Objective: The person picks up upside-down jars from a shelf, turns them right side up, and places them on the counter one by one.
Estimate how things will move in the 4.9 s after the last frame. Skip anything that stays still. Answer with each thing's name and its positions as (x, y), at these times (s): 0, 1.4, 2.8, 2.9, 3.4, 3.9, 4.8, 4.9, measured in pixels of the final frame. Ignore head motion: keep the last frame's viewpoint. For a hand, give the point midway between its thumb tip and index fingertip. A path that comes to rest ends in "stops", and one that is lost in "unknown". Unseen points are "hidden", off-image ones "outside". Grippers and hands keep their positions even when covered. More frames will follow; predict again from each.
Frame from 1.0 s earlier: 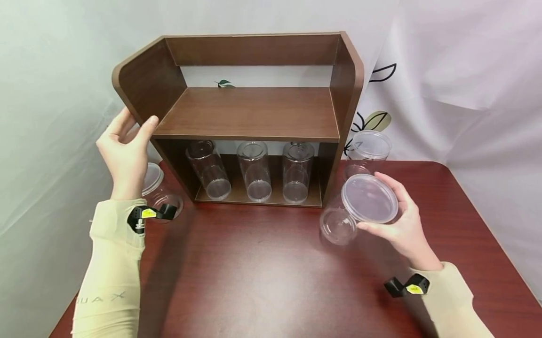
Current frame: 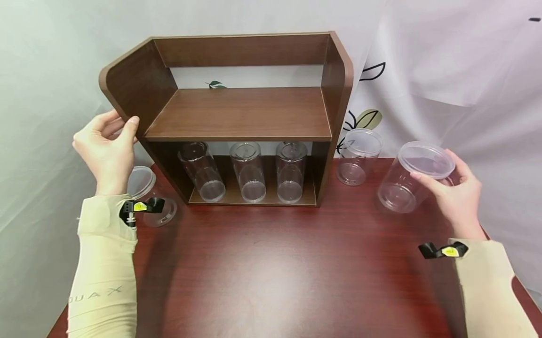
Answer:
wide clear plastic jar with lid: (412, 177) (402, 161) stops
right hand: (429, 163) (424, 145) (340, 194) (331, 197) (306, 198) (295, 186) (291, 165) (291, 164)

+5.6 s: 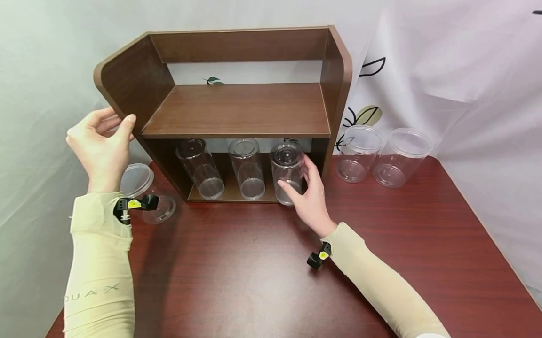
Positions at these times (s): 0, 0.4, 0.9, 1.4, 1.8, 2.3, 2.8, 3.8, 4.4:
tall clear plastic jar with lid: (287, 173) (291, 180) (301, 186) (310, 190) (309, 196) (305, 203) (302, 201) (236, 209) (186, 211)
left hand: (117, 108) (117, 108) (112, 108) (200, 171) (261, 212) (279, 229) (272, 224) (212, 202) (168, 200)
right hand: (288, 168) (292, 177) (304, 184) (316, 190) (316, 196) (314, 199) (316, 198) (336, 167) (339, 127)

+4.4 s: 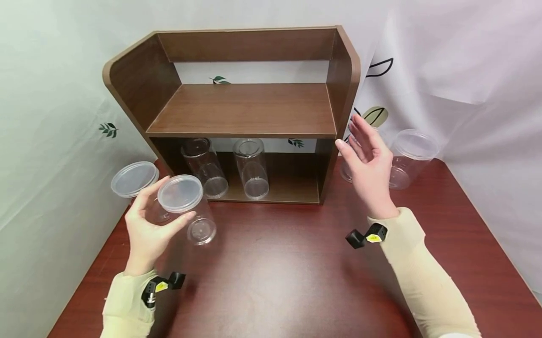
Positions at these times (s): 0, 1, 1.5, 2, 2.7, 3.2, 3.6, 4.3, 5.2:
tall clear plastic jar with lid: (191, 209) (172, 201) (175, 197) stops
left hand: (173, 198) (147, 195) (150, 189) (147, 185) (188, 184) (232, 187) (242, 174) (247, 163) (248, 178)

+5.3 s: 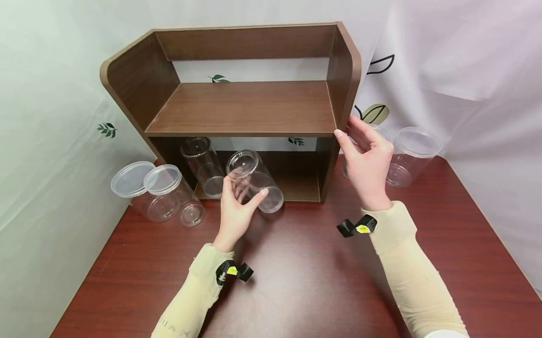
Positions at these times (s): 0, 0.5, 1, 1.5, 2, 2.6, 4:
tall clear plastic jar with lid: (256, 180) (263, 192) (275, 201) (287, 206) (291, 210) (299, 207) (344, 211)
left hand: (249, 181) (255, 192) (265, 202) (275, 208) (271, 208) (214, 184) (127, 98)
right hand: (341, 121) (347, 138) (327, 186) (307, 219) (312, 222) (322, 217) (351, 199)

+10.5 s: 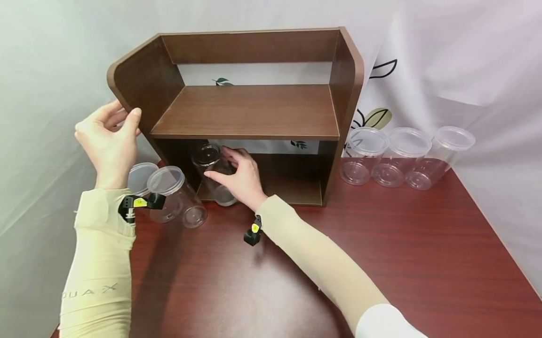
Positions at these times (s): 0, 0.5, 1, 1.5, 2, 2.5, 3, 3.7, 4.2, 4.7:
tall clear plastic jar with lid: (216, 175) (242, 194) (269, 203) (295, 210) (312, 204) (318, 209) (317, 209) (248, 221) (245, 208) (233, 205)
left hand: (123, 100) (125, 101) (123, 99) (108, 98) (249, 203) (293, 235) (283, 231) (242, 202) (233, 201) (216, 196)
right hand: (207, 160) (237, 183) (270, 192) (304, 199) (326, 194) (338, 198) (349, 199) (359, 182) (360, 144) (344, 127)

